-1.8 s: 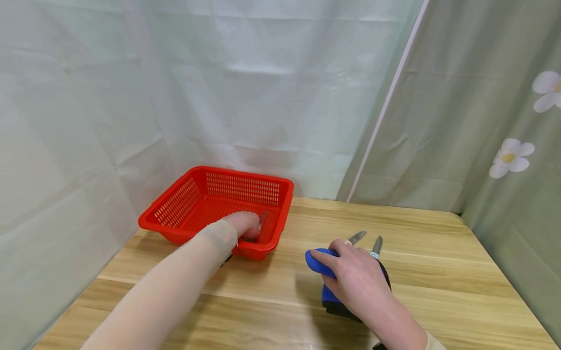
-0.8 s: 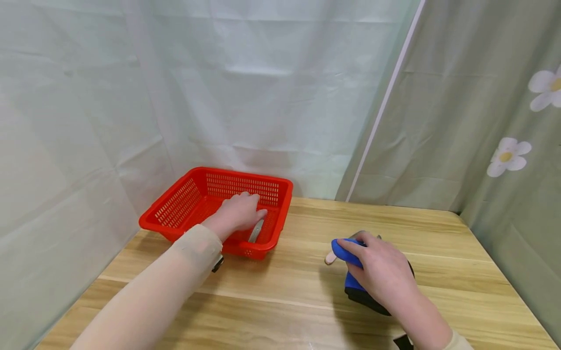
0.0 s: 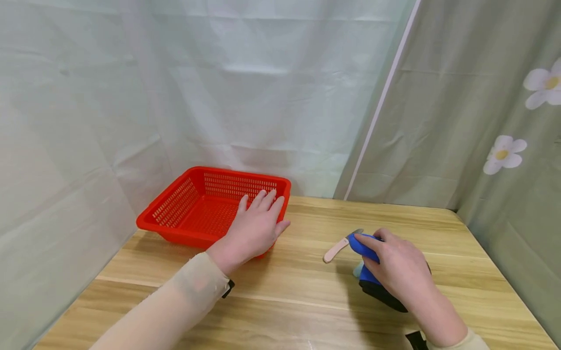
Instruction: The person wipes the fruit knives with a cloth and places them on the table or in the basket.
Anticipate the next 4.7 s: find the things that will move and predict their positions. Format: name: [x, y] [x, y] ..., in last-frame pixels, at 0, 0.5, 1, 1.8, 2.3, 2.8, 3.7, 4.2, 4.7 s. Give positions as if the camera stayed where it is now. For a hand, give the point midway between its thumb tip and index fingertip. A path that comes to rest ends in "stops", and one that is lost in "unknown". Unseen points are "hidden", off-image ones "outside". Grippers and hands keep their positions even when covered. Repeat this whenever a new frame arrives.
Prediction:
blue and black cleaning brush: [373, 273] [381, 274] [387, 275] [392, 276] [394, 276] [396, 277] stops
pink-handled fruit knife: [342, 245] [342, 245] [342, 245] [342, 245] [342, 245] [352, 240] stops
left hand: [275, 211] [297, 224] [317, 240] [326, 246] [328, 247] [330, 251] [330, 247] [328, 249] [327, 244]
right hand: [350, 250] [358, 250] [363, 251] [370, 250] [373, 250] stops

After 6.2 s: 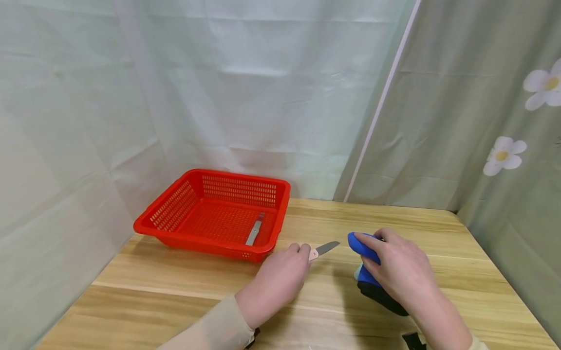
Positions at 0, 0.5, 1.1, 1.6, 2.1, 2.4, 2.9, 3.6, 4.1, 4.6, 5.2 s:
blue and black cleaning brush: [372, 275] [363, 274] [353, 273] [341, 272] [336, 275] [335, 276] [333, 278] [334, 277] [341, 273] [346, 270] [352, 268]
pink-handled fruit knife: [315, 254] [306, 256] [298, 252] [298, 252] [299, 254] [299, 254] [298, 254] [299, 254] stops
left hand: [297, 264] [288, 267] [281, 264] [282, 262] stops
right hand: [350, 249] [340, 248] [329, 247] [317, 249] [310, 254] [308, 256] [305, 259] [307, 258] [313, 253] [320, 248] [328, 243]

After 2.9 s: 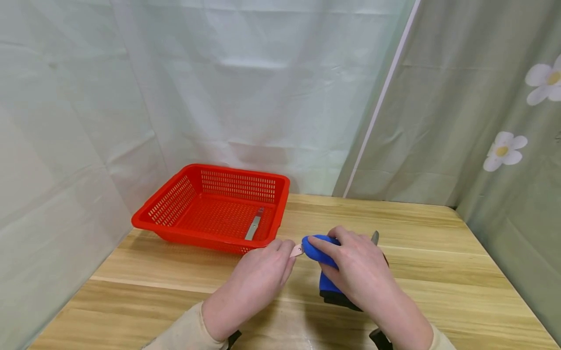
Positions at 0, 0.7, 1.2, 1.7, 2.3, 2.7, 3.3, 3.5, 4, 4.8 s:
blue and black cleaning brush: [332, 273] [334, 273] [340, 268] [346, 266] [351, 264] [353, 262] [335, 267] [332, 269] [332, 270] [339, 267]
right hand: [305, 255] [306, 254] [313, 249] [320, 243] [328, 239] [331, 236] [308, 248] [305, 251] [304, 253] [312, 248]

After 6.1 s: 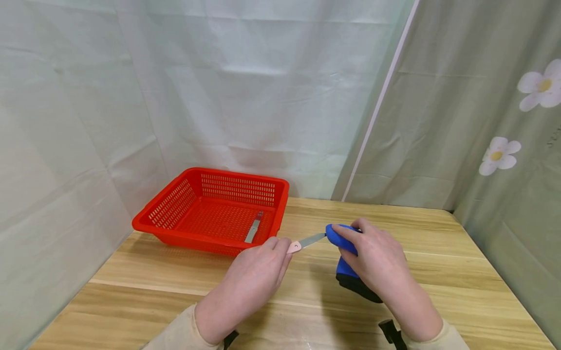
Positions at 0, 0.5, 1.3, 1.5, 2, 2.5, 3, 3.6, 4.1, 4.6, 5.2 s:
blue and black cleaning brush: [351, 263] [353, 263] [352, 261] [353, 261] [351, 262] [349, 262] [345, 264] [333, 270] [331, 273] [332, 273] [338, 267]
right hand: [327, 240] [331, 238] [330, 236] [330, 236] [328, 237] [327, 237] [319, 242] [305, 253] [303, 257] [305, 255] [311, 249]

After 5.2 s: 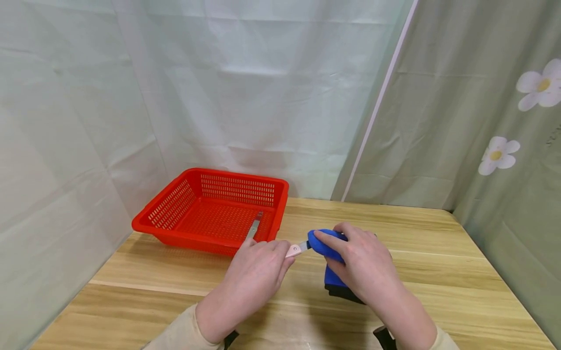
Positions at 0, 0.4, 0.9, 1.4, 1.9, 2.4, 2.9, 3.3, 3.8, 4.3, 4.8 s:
blue and black cleaning brush: [337, 267] [343, 264] [349, 261] [353, 258] [337, 266] [331, 273] [331, 272] [335, 269] [341, 265] [346, 262] [351, 261]
right hand: [310, 249] [317, 244] [323, 239] [329, 235] [311, 246] [302, 257] [302, 257] [307, 252] [313, 247] [320, 242] [327, 237]

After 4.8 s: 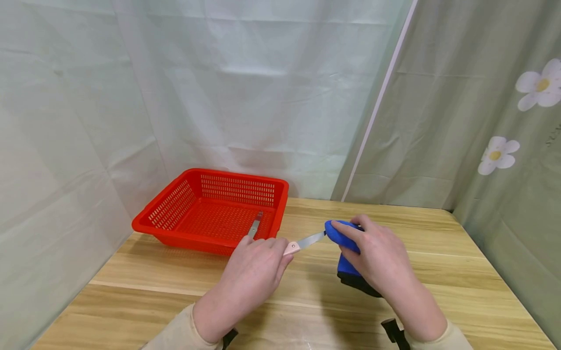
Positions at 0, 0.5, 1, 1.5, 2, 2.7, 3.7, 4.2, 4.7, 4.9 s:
blue and black cleaning brush: [352, 261] [355, 260] [357, 257] [354, 255] [344, 255] [335, 259] [333, 261] [336, 262] [340, 262] [343, 262]
pink-handled fruit knife: [294, 247] [293, 245] [287, 235] [264, 212] [248, 207] [242, 211] [243, 223] stops
left hand: [278, 259] [277, 254] [270, 249] [244, 228] [229, 218] [224, 220] [227, 236] unknown
right hand: [327, 237] [332, 237] [333, 235] [328, 234] [318, 235] [308, 239] [306, 243] [309, 243] [313, 243] [316, 243]

